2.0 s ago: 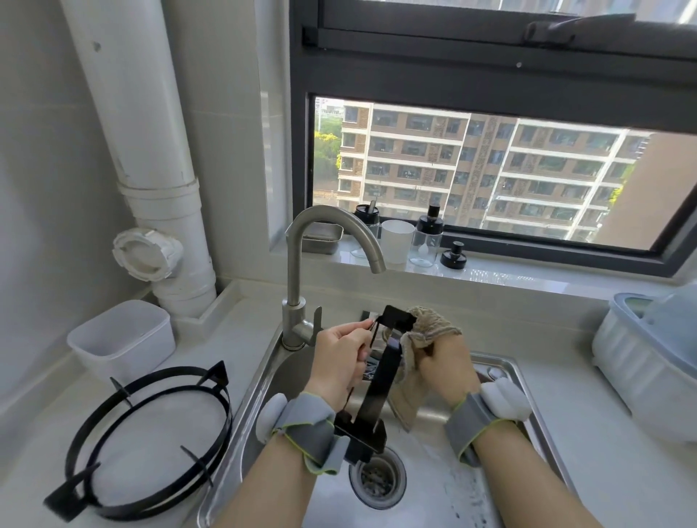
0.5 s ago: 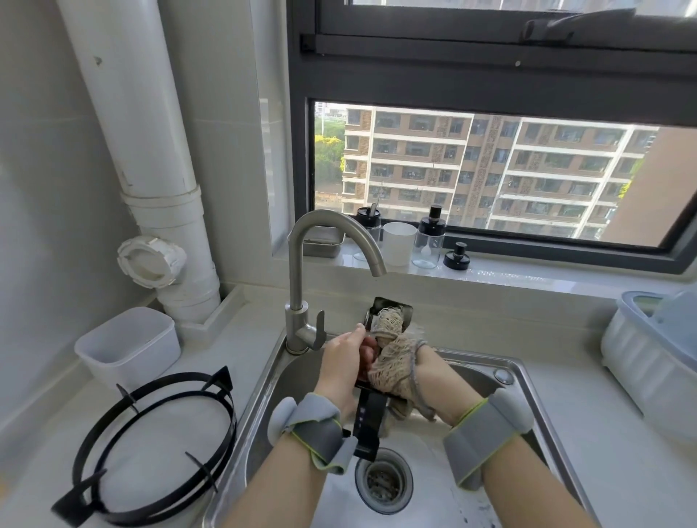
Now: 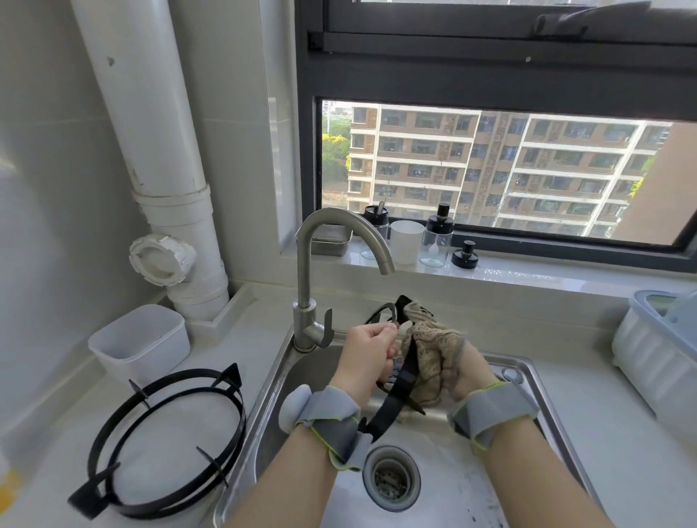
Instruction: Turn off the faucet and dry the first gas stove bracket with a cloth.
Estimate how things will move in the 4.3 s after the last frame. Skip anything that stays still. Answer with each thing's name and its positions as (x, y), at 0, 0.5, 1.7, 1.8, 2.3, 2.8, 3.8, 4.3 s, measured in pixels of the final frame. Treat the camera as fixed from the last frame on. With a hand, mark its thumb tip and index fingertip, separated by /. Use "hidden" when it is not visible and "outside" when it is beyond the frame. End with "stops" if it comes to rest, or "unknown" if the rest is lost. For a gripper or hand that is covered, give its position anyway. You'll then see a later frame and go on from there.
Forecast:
black gas stove bracket: (392, 372) (391, 377) (401, 372) (403, 374) (403, 377) (405, 391) (394, 382) (393, 384)
beige cloth: (431, 354) (430, 367) (442, 354) (445, 349) (459, 375) (440, 349) stops
left hand: (389, 325)/(397, 336) (382, 326)/(391, 336) (403, 330)/(413, 316) (400, 333)/(412, 322) (393, 329)/(399, 344) (400, 346)/(397, 357) (385, 338)/(383, 352) (378, 335)/(387, 352)
right hand: (421, 338)/(414, 338) (426, 339)/(423, 361) (424, 334)/(414, 338) (428, 330)/(419, 335) (461, 319)/(461, 336) (428, 324)/(432, 332) (450, 340)/(446, 341) (447, 345)/(445, 353)

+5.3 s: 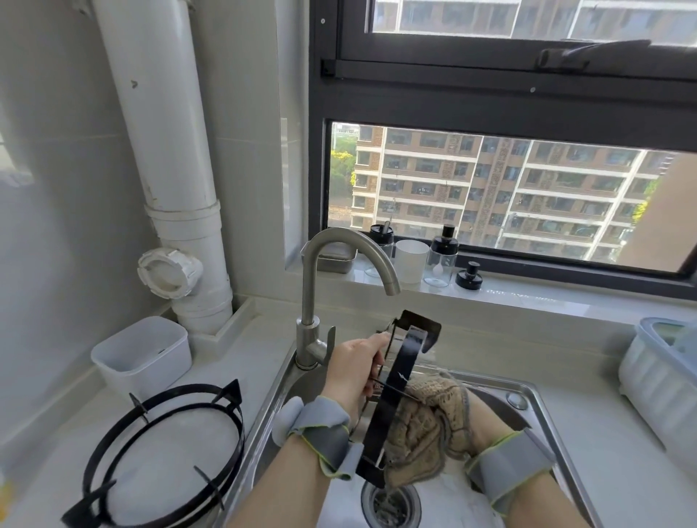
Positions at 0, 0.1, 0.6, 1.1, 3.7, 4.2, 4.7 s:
black gas stove bracket: (393, 397) (395, 405) (392, 394) (393, 409) (405, 410) (389, 400) (412, 414)
beige cloth: (427, 425) (421, 427) (419, 410) (416, 394) hidden (470, 406) (451, 355)
left hand: (388, 334)/(380, 361) (388, 334)/(390, 356) (387, 331)/(398, 346) (380, 347)/(391, 358) (394, 349)/(408, 343) (381, 347)/(390, 341) (420, 365)/(430, 357)

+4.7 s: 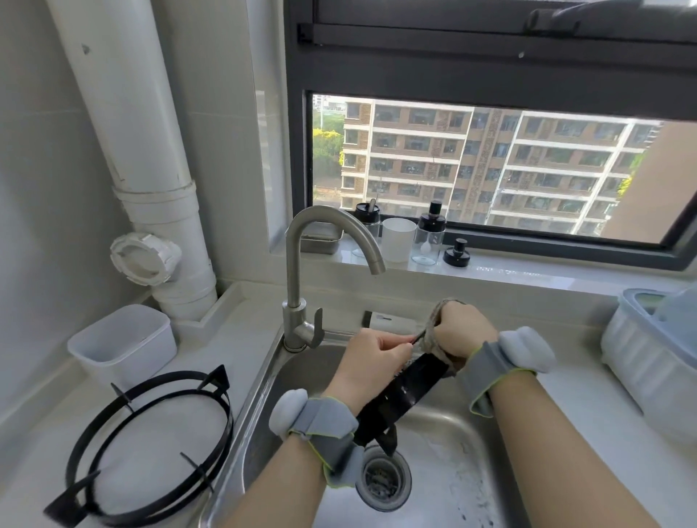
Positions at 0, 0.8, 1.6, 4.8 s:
black gas stove bracket: (399, 392) (393, 384) (392, 389) (387, 364)
beige cloth: (438, 332) (435, 388) (446, 356) (466, 332)
left hand: (406, 343)/(416, 335) (390, 340)/(400, 332) (384, 333)/(395, 327) (382, 322)/(396, 325)
right hand: (438, 323)/(435, 331) (445, 334)/(442, 340) (457, 335)/(455, 344) (471, 319)/(467, 315)

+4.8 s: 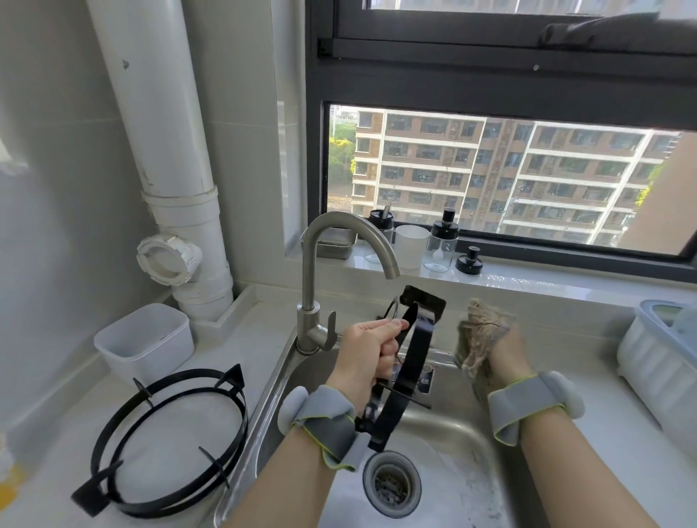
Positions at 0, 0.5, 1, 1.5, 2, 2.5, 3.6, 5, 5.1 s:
black gas stove bracket: (401, 366) (407, 399) (408, 410) (411, 402) (407, 397) (400, 377) (382, 394) (369, 368) (371, 363)
beige cloth: (479, 337) (439, 330) (462, 356) (462, 359) (477, 349) (407, 333) (437, 368) (480, 385) (483, 386)
left hand: (396, 325)/(410, 328) (417, 350)/(428, 356) (408, 353)/(422, 361) (407, 351)/(420, 356) (398, 348)/(412, 354) (412, 375)/(427, 394) (377, 321)/(383, 343) (333, 318)/(347, 337) (334, 316)/(347, 337)
right hand: (484, 325)/(480, 322) (450, 320)/(445, 319) (466, 338)/(464, 340) (469, 350)/(459, 339) (483, 339)/(486, 313) (410, 317)/(409, 325) (440, 361)/(435, 370) unknown

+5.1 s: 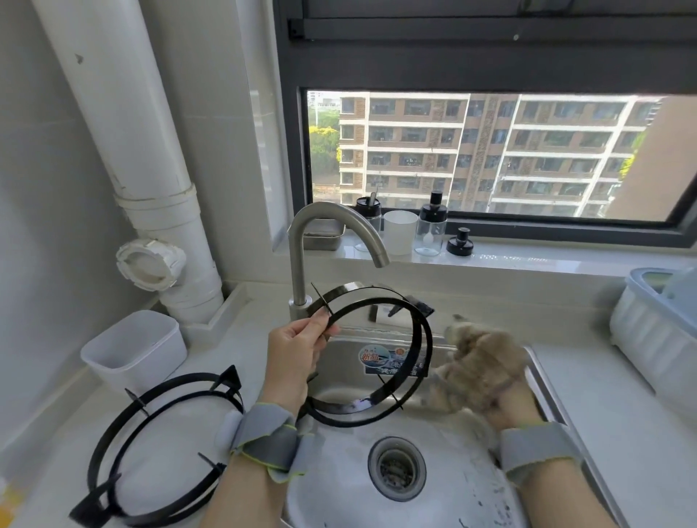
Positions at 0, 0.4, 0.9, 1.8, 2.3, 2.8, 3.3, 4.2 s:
black gas stove bracket: (365, 355) (364, 363) (389, 397) (382, 387) (350, 420) (356, 383) (371, 364) (373, 400)
beige cloth: (479, 368) (432, 363) (410, 357) (411, 353) (458, 341) (408, 388) (432, 384) (465, 332)
left hand: (324, 310)/(339, 331) (328, 321)/(343, 341) (392, 317)/(381, 357) (363, 296)/(361, 303) (392, 322)/(357, 359) (394, 317)/(382, 336) (368, 289)/(342, 342) (390, 323)/(369, 344)
right hand: (453, 343)/(459, 342) (432, 338)/(424, 342) (402, 352)/(397, 348) (397, 343)/(402, 344) (467, 318)/(458, 315) (399, 357)/(399, 368) (438, 359)/(436, 364) (471, 308)/(466, 300)

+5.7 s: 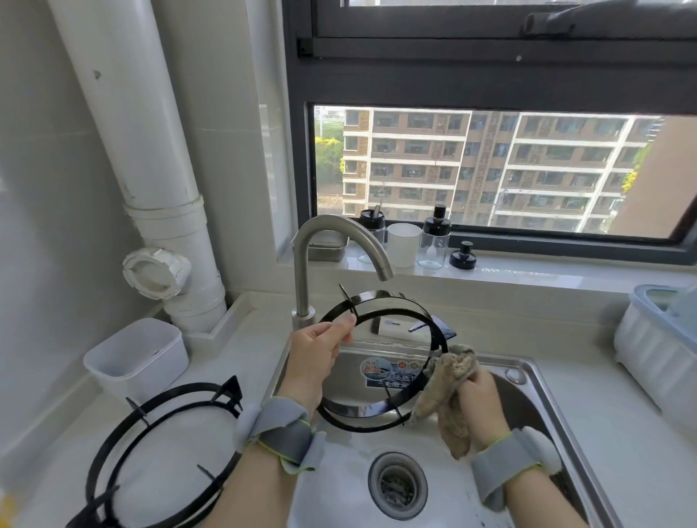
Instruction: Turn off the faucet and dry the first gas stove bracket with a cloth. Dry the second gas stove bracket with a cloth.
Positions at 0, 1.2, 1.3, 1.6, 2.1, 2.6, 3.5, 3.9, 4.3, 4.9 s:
black gas stove bracket: (379, 360) (393, 383) (392, 385) hidden hidden hidden (535, 373) (536, 365) stops
beige cloth: (446, 394) (447, 447) (447, 452) hidden hidden hidden (564, 427) (562, 426) (478, 423) (329, 448)
left hand: (354, 314)/(349, 345) (357, 326)/(338, 365) (352, 329)/(336, 366) unknown

